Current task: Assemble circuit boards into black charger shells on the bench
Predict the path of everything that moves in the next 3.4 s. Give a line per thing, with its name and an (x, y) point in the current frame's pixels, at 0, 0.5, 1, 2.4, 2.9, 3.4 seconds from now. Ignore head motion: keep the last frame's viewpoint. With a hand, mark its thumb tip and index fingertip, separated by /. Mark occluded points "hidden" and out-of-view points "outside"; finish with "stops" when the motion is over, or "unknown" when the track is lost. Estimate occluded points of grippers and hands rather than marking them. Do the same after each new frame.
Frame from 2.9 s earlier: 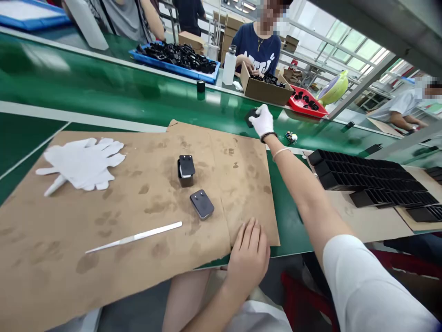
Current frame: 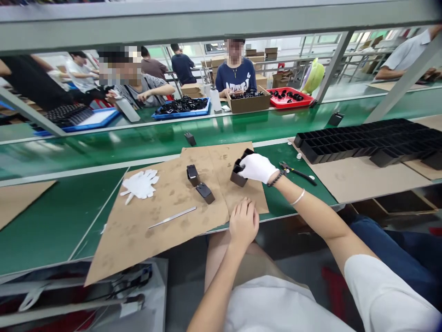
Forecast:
row of black charger shells: (241, 170) (225, 166) stops
row of black charger shells: (389, 155) (389, 155) (388, 154) hidden (386, 155) (369, 152)
right hand: (236, 170)/(241, 172) (230, 155)/(232, 155) (385, 149)/(392, 146) unknown

